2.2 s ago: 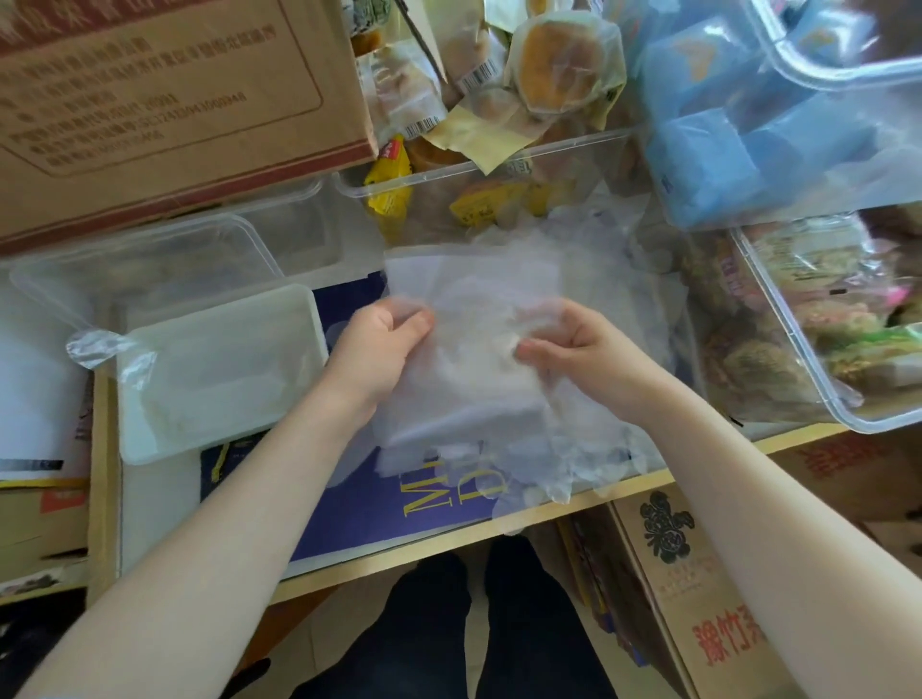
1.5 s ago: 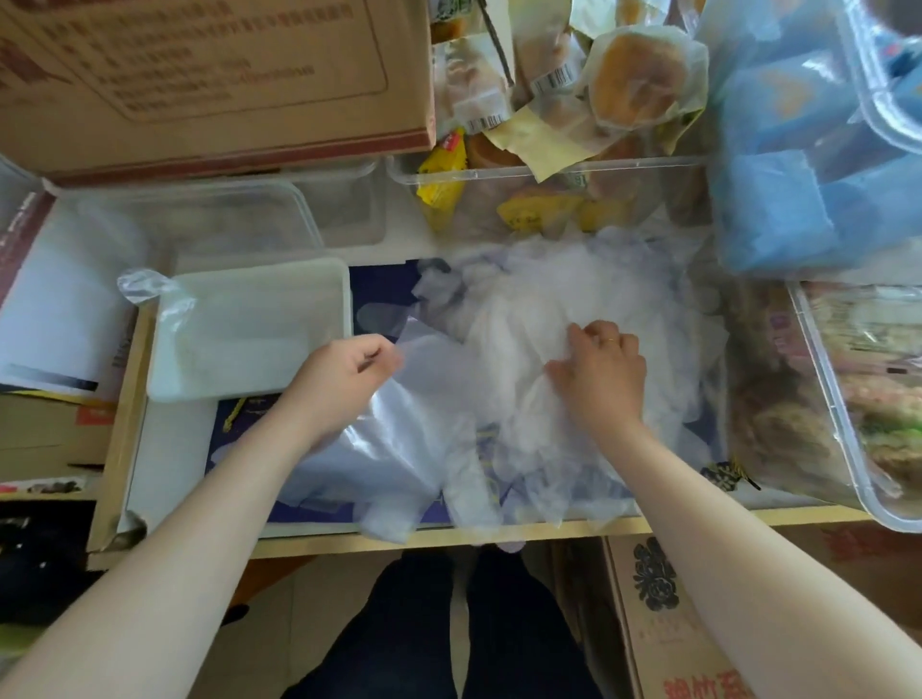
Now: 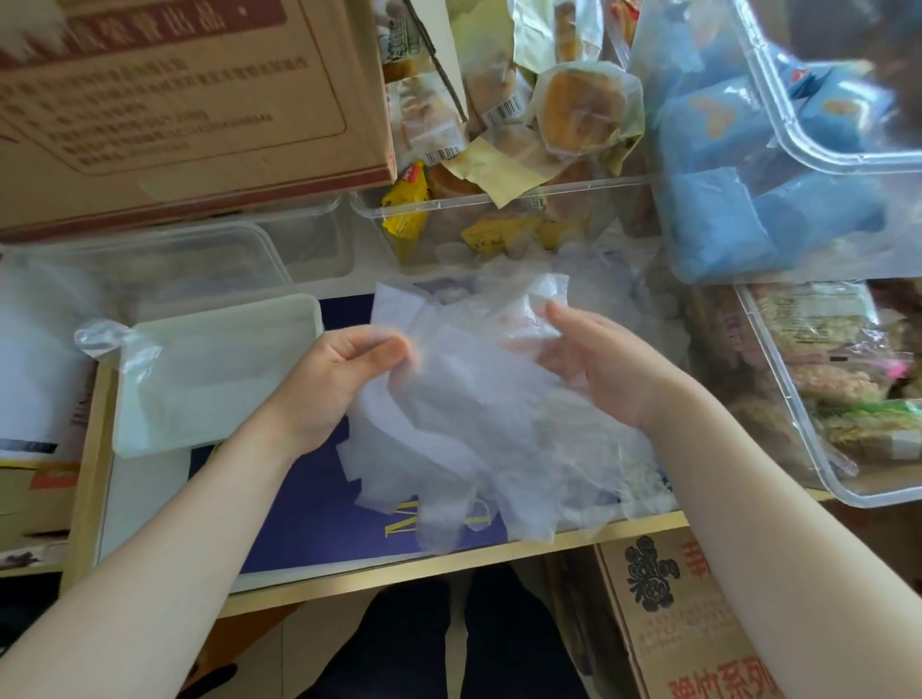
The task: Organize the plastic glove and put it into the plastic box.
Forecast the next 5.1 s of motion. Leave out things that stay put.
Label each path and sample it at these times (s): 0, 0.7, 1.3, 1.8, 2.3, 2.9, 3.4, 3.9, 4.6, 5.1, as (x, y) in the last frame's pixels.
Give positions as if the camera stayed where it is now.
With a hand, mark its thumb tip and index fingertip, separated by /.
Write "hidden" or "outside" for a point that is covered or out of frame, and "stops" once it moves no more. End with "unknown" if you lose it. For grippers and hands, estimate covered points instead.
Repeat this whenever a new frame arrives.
stack of clear plastic gloves: (418, 411) (412, 408) (405, 408) (423, 415) (416, 377) (466, 412) (468, 404) (433, 405) (417, 418) (384, 435)
clear plastic glove: (504, 389) (495, 365) (452, 380) hidden hidden hidden hidden hidden hidden hidden
left hand: (413, 343)/(419, 368) (396, 321)/(409, 317) (406, 334)/(421, 345) (424, 326)/(440, 343) (388, 306)/(402, 325) (435, 380)/(425, 373) (433, 343)/(443, 341) (392, 347)/(394, 353) (369, 350)/(376, 367) (338, 359)/(347, 364)
right hand: (541, 301)/(501, 324) (543, 320)/(494, 301) (501, 369)/(489, 357) (492, 361)/(490, 351) (480, 365)/(472, 361) (518, 365)/(523, 363) (524, 397)/(504, 382) (481, 377)/(480, 373) (468, 385)/(475, 401) (508, 362)/(541, 343)

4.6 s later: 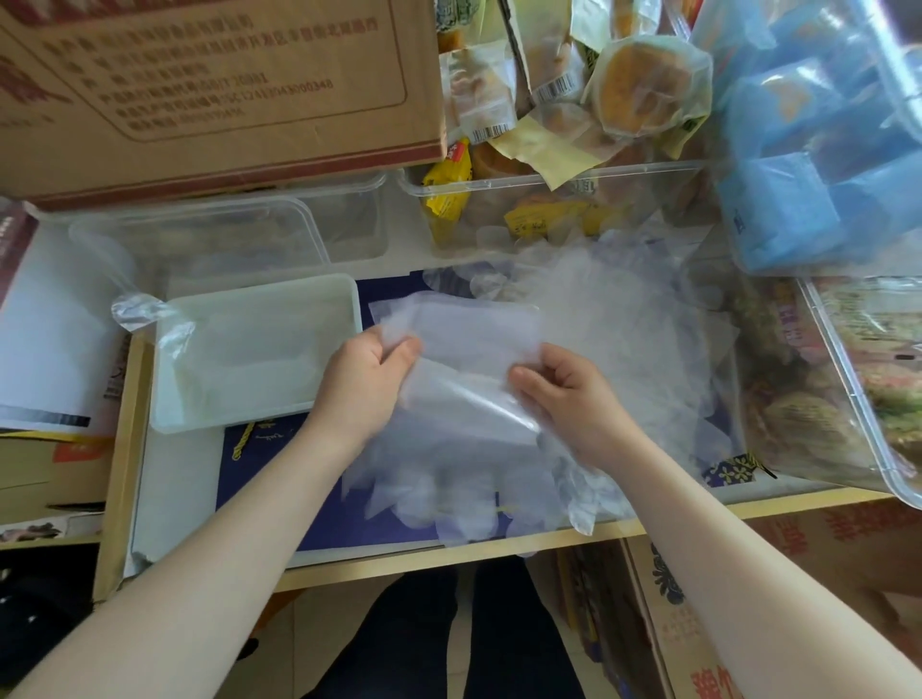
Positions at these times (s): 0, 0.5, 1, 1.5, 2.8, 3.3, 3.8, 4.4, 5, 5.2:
stack of clear plastic gloves: (458, 404) (427, 419) (471, 447) (513, 439) (408, 319) (482, 319) (520, 365) (543, 413) (551, 408) (536, 422)
clear plastic glove: hidden hidden (532, 289) (558, 302) (639, 325) (603, 349) (625, 382) hidden hidden hidden
left hand: (413, 332)/(419, 351) (382, 341)/(391, 347) (475, 376)/(476, 396) (520, 368)/(507, 382) (339, 291)/(359, 298) (447, 289)/(470, 296) (474, 303)/(495, 305) (526, 341)/(547, 336) (561, 392)/(539, 341) (492, 357)/(520, 348)
right hand: (510, 372)/(517, 388) (544, 350)/(578, 332) (545, 323)/(557, 331) (554, 372)/(555, 344) (703, 223)/(687, 259) (670, 264)/(638, 274) (699, 263)/(676, 289) (542, 344)/(551, 348) (563, 411)/(516, 356) (535, 419)/(500, 369)

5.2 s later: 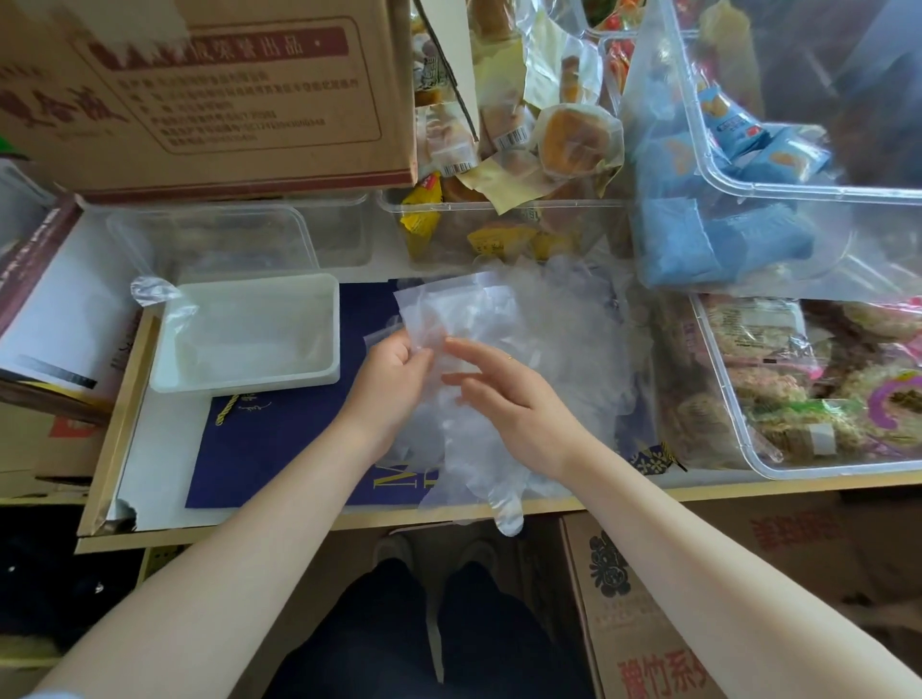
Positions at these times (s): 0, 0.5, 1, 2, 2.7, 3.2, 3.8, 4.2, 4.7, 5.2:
stack of clear plastic gloves: (464, 389) (445, 374) (454, 383) (437, 386) (408, 357) (408, 335) (408, 343) (401, 340) (391, 328) (409, 326)
clear plastic glove: hidden hidden hidden hidden (505, 353) (479, 279) hidden hidden hidden hidden
left hand: (435, 337)/(455, 330) (400, 333)/(413, 333) (400, 374)/(426, 353) (399, 329)/(417, 337) (374, 296)/(390, 303) (408, 284)/(416, 306) (390, 303)/(410, 309) (373, 275)/(389, 292) (360, 274)/(369, 296) (382, 273)/(400, 282)
right hand: (458, 381)/(438, 345) (476, 367)/(484, 306) (482, 336)/(487, 343) (487, 346)/(478, 333) (572, 304)/(557, 309) (437, 284)/(441, 302) (441, 282)/(497, 230) (447, 310)/(458, 293) (475, 365)/(515, 324) (522, 365)/(534, 339)

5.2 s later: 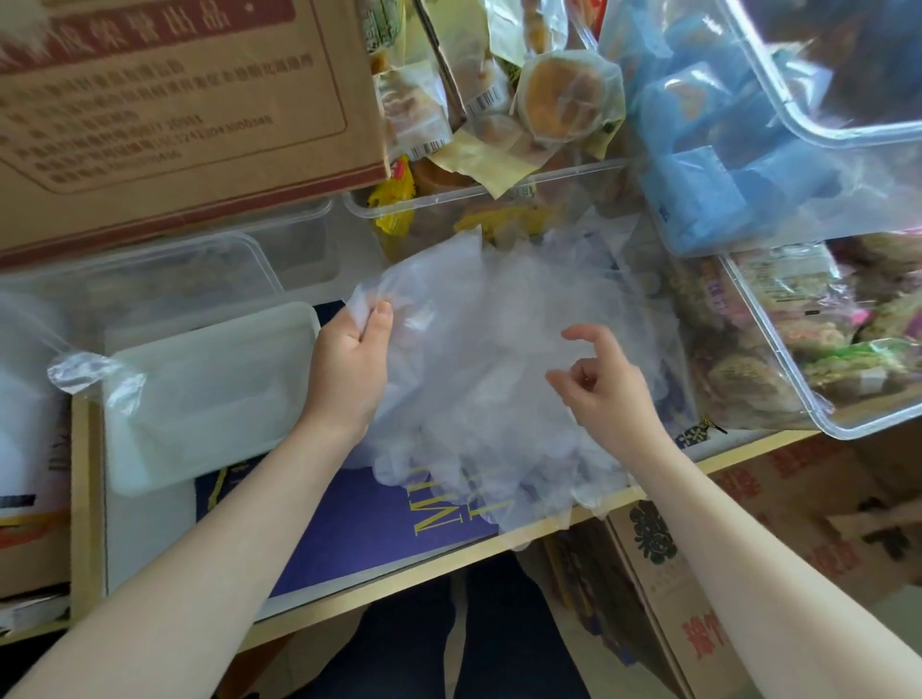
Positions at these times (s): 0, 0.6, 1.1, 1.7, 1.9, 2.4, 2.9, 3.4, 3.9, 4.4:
stack of clear plastic gloves: (425, 353) (447, 388) (444, 380) (435, 369) (419, 352) (410, 343) (435, 389) (460, 457) (466, 455) (472, 406)
clear plastic glove: (519, 382) (476, 379) hidden hidden hidden hidden hidden hidden hidden hidden
left hand: (378, 297)/(404, 306) (397, 298)/(453, 325) (456, 394)/(455, 326) (410, 333)/(422, 335) (374, 305)/(399, 303) (361, 274)/(392, 267) (377, 344)/(405, 336) (418, 410)/(426, 414) (417, 437)/(425, 394) (394, 356)/(421, 371)
right hand: (553, 367)/(561, 336) (463, 326)/(463, 328) (473, 295)/(481, 315) (460, 311)/(476, 310) (473, 320)/(500, 251) (451, 374)/(475, 375) (471, 319)/(460, 316) (502, 328)/(512, 345) (487, 328)/(523, 352) (493, 313)/(492, 327)

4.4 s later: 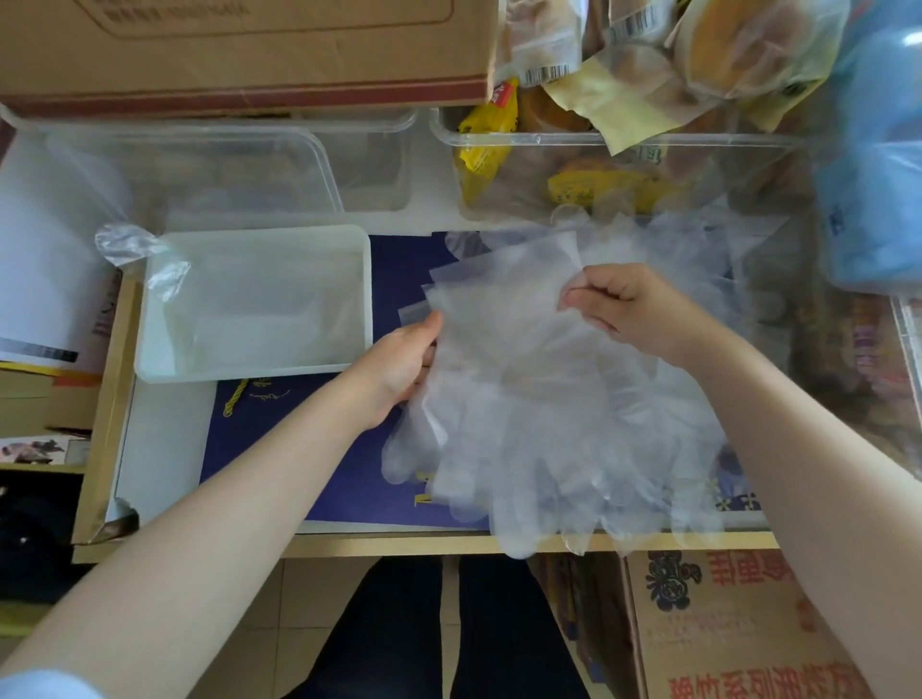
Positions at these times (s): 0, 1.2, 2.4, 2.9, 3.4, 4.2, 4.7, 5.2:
stack of clear plastic gloves: (511, 389) (511, 365) (561, 389) (505, 388) (522, 412) (532, 391) (559, 339) (597, 316)
left hand: (441, 312)/(467, 335) (437, 395)/(448, 385) (580, 341)/(579, 315) (488, 350)/(509, 351) (466, 382)/(479, 373) (458, 364)/(459, 368) (496, 333)/(492, 298) (488, 305)/(511, 291)
right hand: (565, 293)/(560, 308) (552, 301)/(549, 307) (578, 336)/(561, 315) (619, 334)/(598, 250) (566, 353)/(568, 369) (578, 342)/(570, 344) (593, 364)/(591, 365) (648, 360)/(637, 343)

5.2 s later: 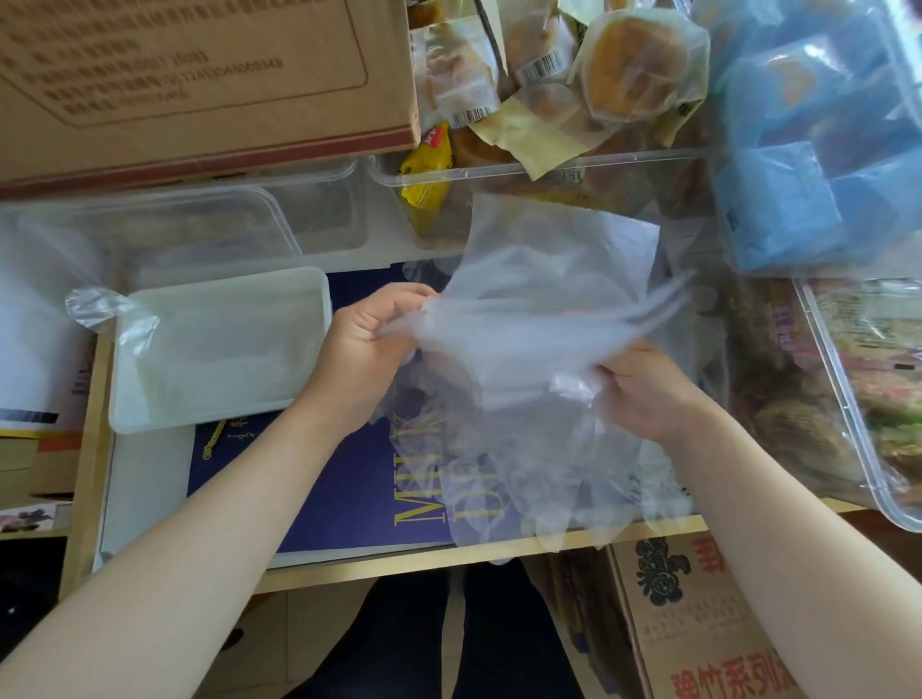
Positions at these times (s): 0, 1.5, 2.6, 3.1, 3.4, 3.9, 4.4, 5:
stack of clear plastic gloves: (533, 324) (406, 369) (218, 354) (235, 360) (238, 360) (253, 357) (252, 353) (233, 352)
left hand: (437, 325)/(451, 310) (392, 355)/(375, 284) (154, 336)/(94, 300) (219, 348)/(203, 327) (216, 380)/(216, 355) (213, 388)/(218, 362) (209, 380)/(218, 361) (332, 379)/(340, 380)
right hand: (583, 359)/(573, 345) (408, 352)/(437, 366) (284, 329)/(291, 289) (254, 372)/(246, 307) (277, 395)/(239, 332) (321, 366)/(286, 311) (308, 384)/(348, 394) (510, 384)/(569, 328)

